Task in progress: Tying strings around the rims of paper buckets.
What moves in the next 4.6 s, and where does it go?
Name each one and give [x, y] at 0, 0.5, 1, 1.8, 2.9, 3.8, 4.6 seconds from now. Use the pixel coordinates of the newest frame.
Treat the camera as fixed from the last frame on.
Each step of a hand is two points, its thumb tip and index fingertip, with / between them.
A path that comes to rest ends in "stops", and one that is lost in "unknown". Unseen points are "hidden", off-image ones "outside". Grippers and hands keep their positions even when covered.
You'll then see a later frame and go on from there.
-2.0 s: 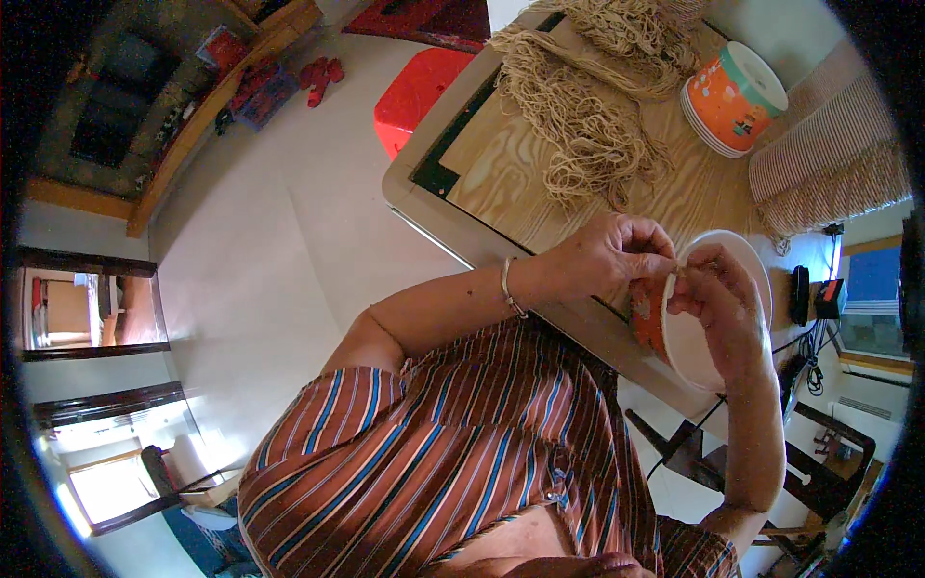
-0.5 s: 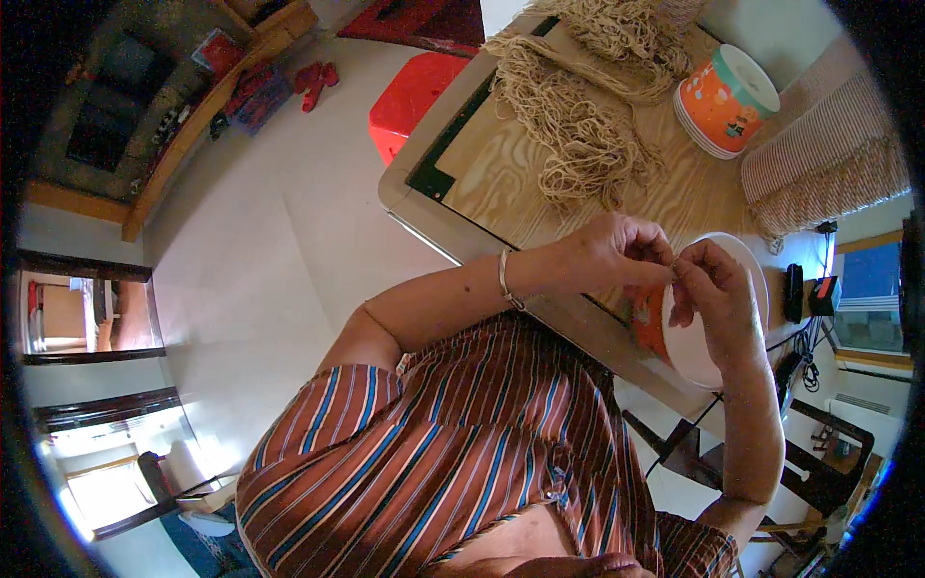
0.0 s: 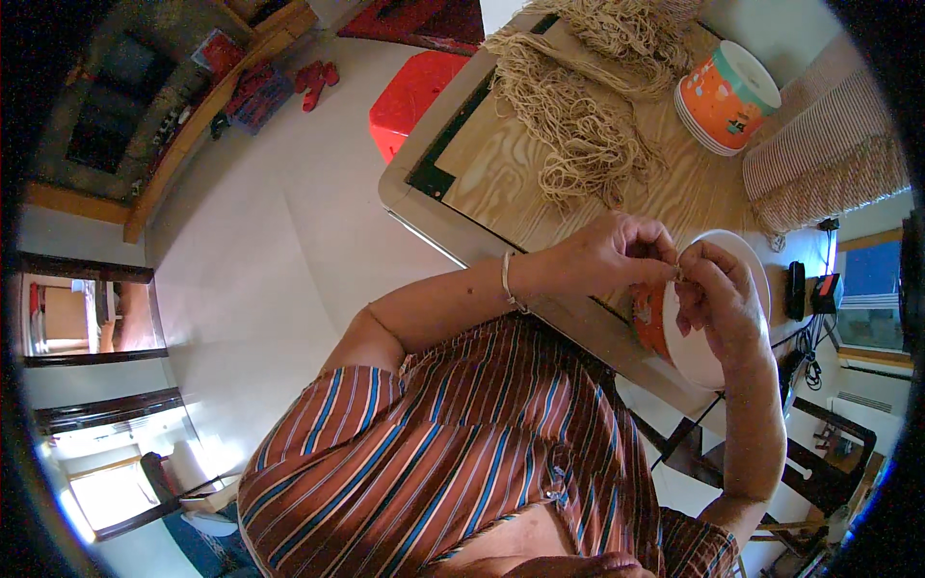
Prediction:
left hand: [668, 277]/[669, 271] [663, 267]/[668, 271] [669, 264]/[667, 271] [667, 282]/[667, 286] [672, 284]/[674, 289] [677, 284]/[676, 288] [677, 285]/[682, 286]
right hand: [692, 257]/[684, 276] [675, 281]/[677, 285] [678, 278]/[682, 278] [706, 262]/[699, 261] [699, 273]/[694, 271] [691, 273]/[688, 284] [715, 265]/[702, 275]

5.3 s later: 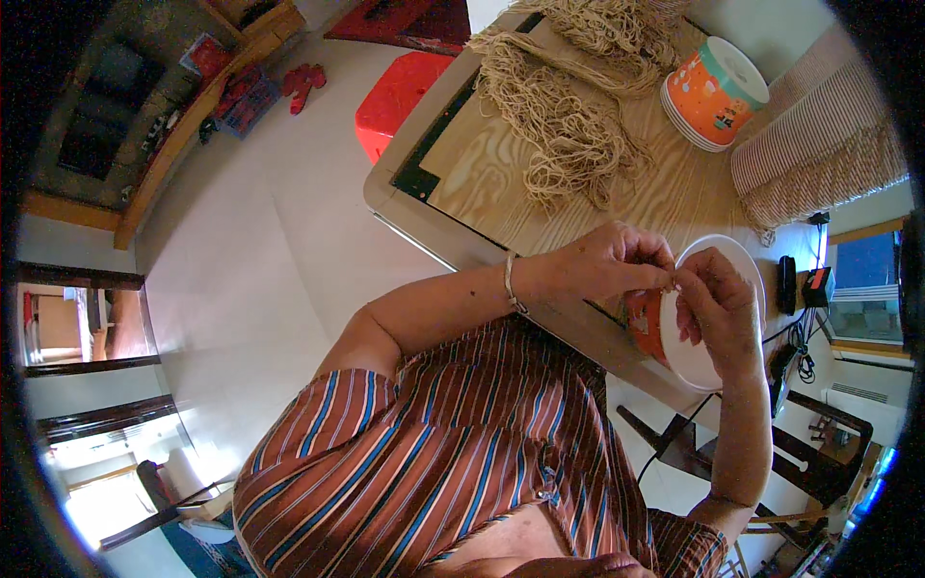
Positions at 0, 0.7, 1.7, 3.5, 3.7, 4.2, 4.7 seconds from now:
orange paper bucket: [691, 314] [691, 314] [692, 310] [687, 306] [687, 307] [692, 311] [709, 308]
piece of twine: [673, 282] [674, 288] [668, 283] [669, 275] [677, 275] [678, 281] [707, 271]
left hand: [667, 282]/[669, 285] [665, 287]/[665, 286] [647, 283]/[648, 275] [641, 262]/[641, 242] [648, 285]/[652, 269] [646, 289]/[650, 277] [656, 278]/[652, 269]
right hand: [681, 272]/[681, 285] [687, 276]/[684, 292] [691, 283]/[692, 295] [716, 252]/[715, 233] [714, 254]/[711, 234] [716, 257]/[717, 240] [754, 284]/[758, 263]

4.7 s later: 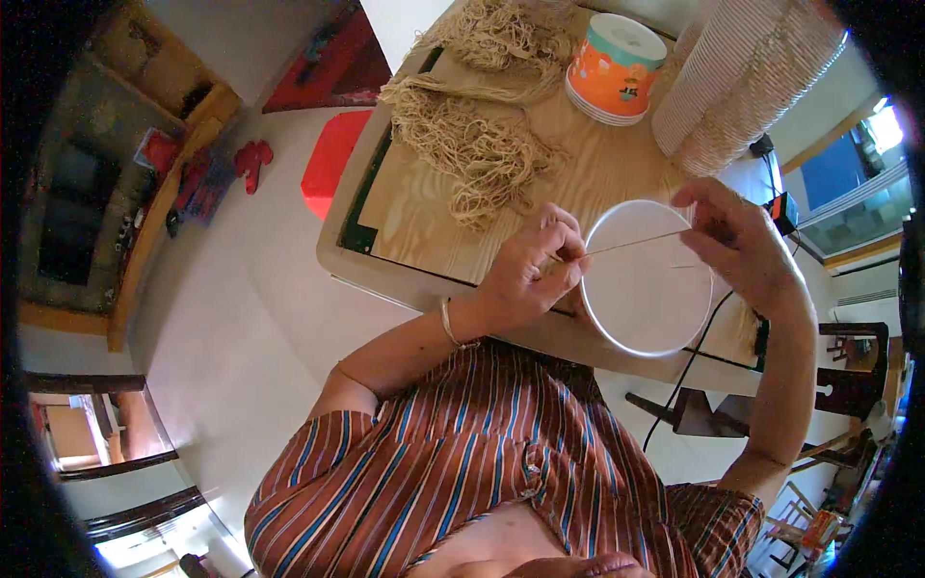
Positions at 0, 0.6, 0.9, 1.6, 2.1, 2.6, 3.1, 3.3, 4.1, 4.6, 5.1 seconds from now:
orange paper bucket: [646, 277] [643, 301] [637, 318] [618, 356] [637, 322] [717, 108] hidden hidden hidden hidden hidden
piece of twine: [633, 243] [591, 237] hidden hidden hidden hidden hidden hidden hidden hidden hidden
left hand: [584, 266]/[577, 258] [590, 241]/[584, 246] [592, 248]/[593, 233] [585, 306]/[568, 290] [579, 292]/[574, 277] [627, 69]/[609, 45] unknown
right hand: [688, 239]/[686, 218] [680, 241]/[673, 247] [671, 276]/[662, 258] [685, 366]/[690, 371] [705, 333]/[713, 329] [795, 133]/[796, 140] unknown

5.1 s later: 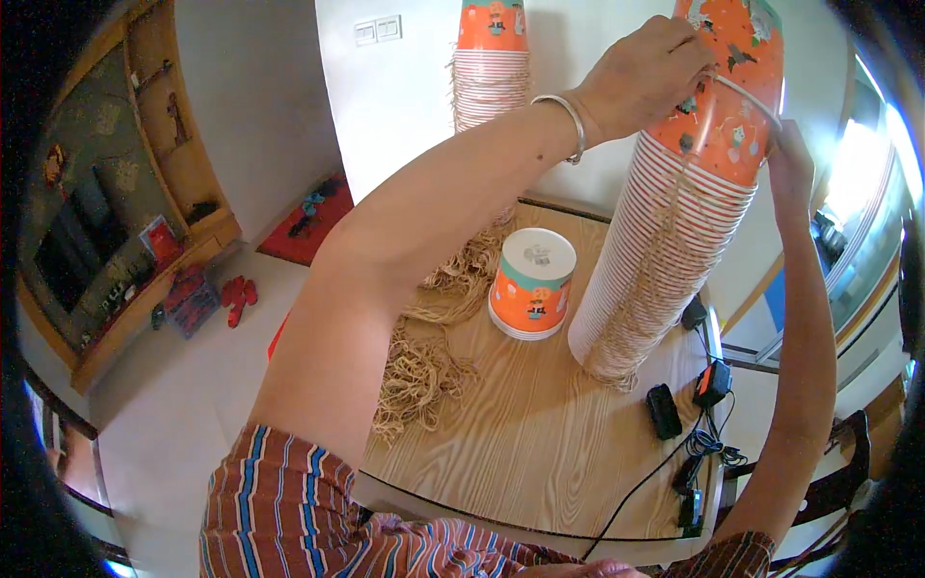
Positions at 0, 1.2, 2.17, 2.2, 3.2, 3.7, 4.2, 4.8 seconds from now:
orange paper bucket: [734, 46] [720, 88] [717, 98] stops
left hand: [700, 78]/[706, 65] [678, 131]/[689, 121] [674, 149]/[682, 137] [675, 150]/[682, 138] [670, 173]/[674, 161] [672, 175]/[673, 166] [662, 147]/[669, 133] [662, 142]/[671, 132]
right hand: [768, 131]/[767, 130] [764, 155]/[764, 135] [767, 177]/[760, 149] [767, 177]/[761, 149] [763, 176]/[758, 150] stops

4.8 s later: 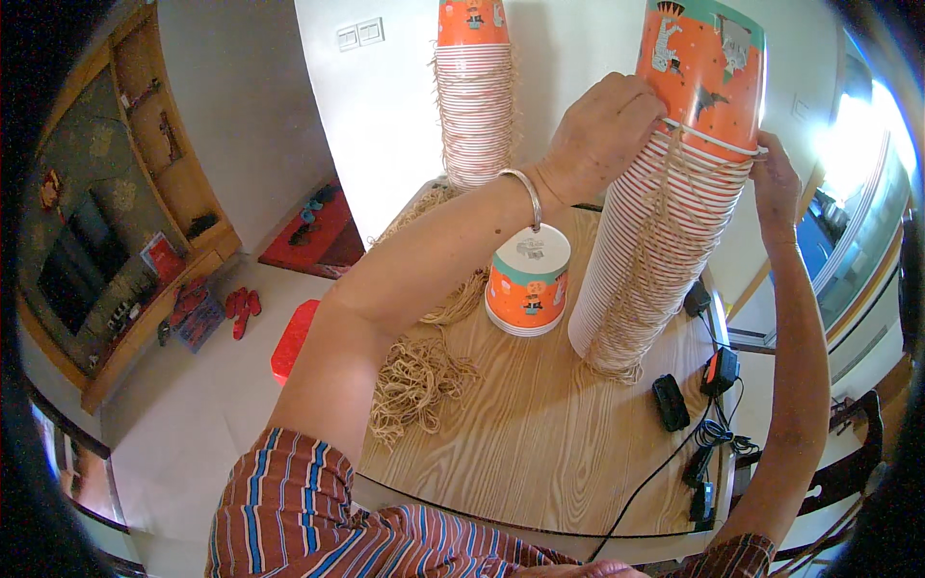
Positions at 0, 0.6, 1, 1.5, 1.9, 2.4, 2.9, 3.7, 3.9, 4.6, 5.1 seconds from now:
orange paper bucket: [702, 75] [702, 75] [703, 78] [704, 79] [701, 79] [697, 97] stops
orange paper bucket: [528, 277] [528, 277] [528, 277] [528, 277] [528, 277] [528, 277] [528, 277] [529, 284] [528, 277] [528, 262] [507, 264]
left hand: [649, 122]/[656, 110] [644, 126]/[655, 110] [646, 131]/[658, 115] [645, 133]/[660, 118] [646, 137]/[659, 123] [607, 154]/[623, 141] [475, 336]/[483, 325] [559, 287]/[541, 214] [558, 280]/[541, 218] [553, 255]/[536, 189] [524, 237]/[509, 202]
right hand: [756, 156]/[751, 132] [756, 158]/[751, 130] [757, 158]/[751, 132] [760, 160]/[754, 133] [764, 171]/[751, 140] [771, 206]/[764, 188] [581, 395]/[575, 393] [530, 357]/[531, 348] [527, 357]/[532, 347] [545, 341]/[550, 331] [540, 315]/[541, 297]

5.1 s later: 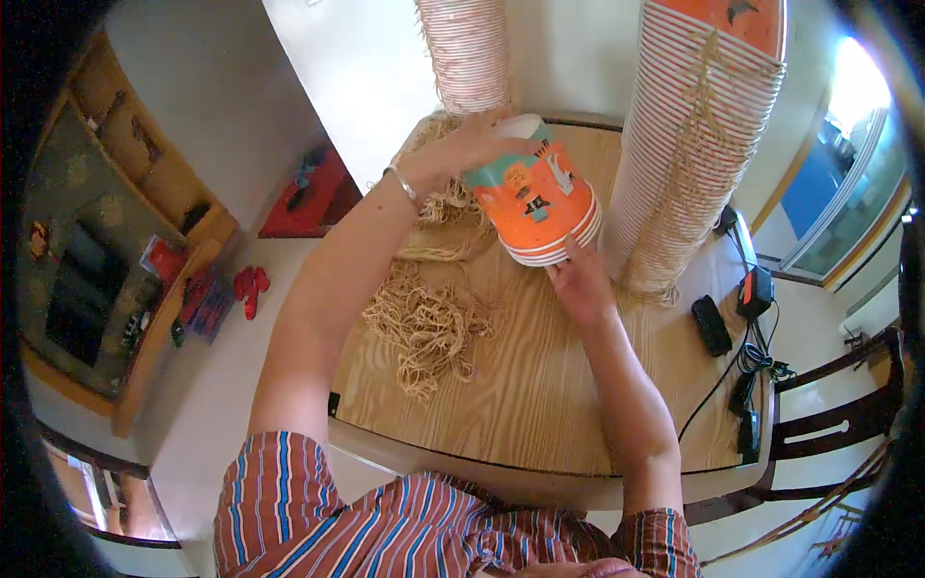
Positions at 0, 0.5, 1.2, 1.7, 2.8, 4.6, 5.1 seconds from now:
orange paper bucket: [526, 185] [501, 126] [461, 135] [476, 247] [598, 347] [551, 388] [551, 388]
short stack of paper buckets: [555, 250] [552, 220] [532, 229] stops
piece of twine: hidden hidden hidden hidden hidden [446, 394] [500, 401]
left hand: [546, 149]/[520, 117] [475, 77]/[457, 74] [354, 94]/[422, 91] [358, 219]/[437, 199] [415, 349]/[449, 355] [428, 409]/[431, 398] [415, 389]/[424, 382]
right hand: [568, 238]/[566, 219] [586, 243]/[581, 228] [569, 257]/[569, 250] [615, 243]/[579, 234] [659, 328]/[654, 289] [456, 424]/[449, 391] [604, 424]/[597, 416]

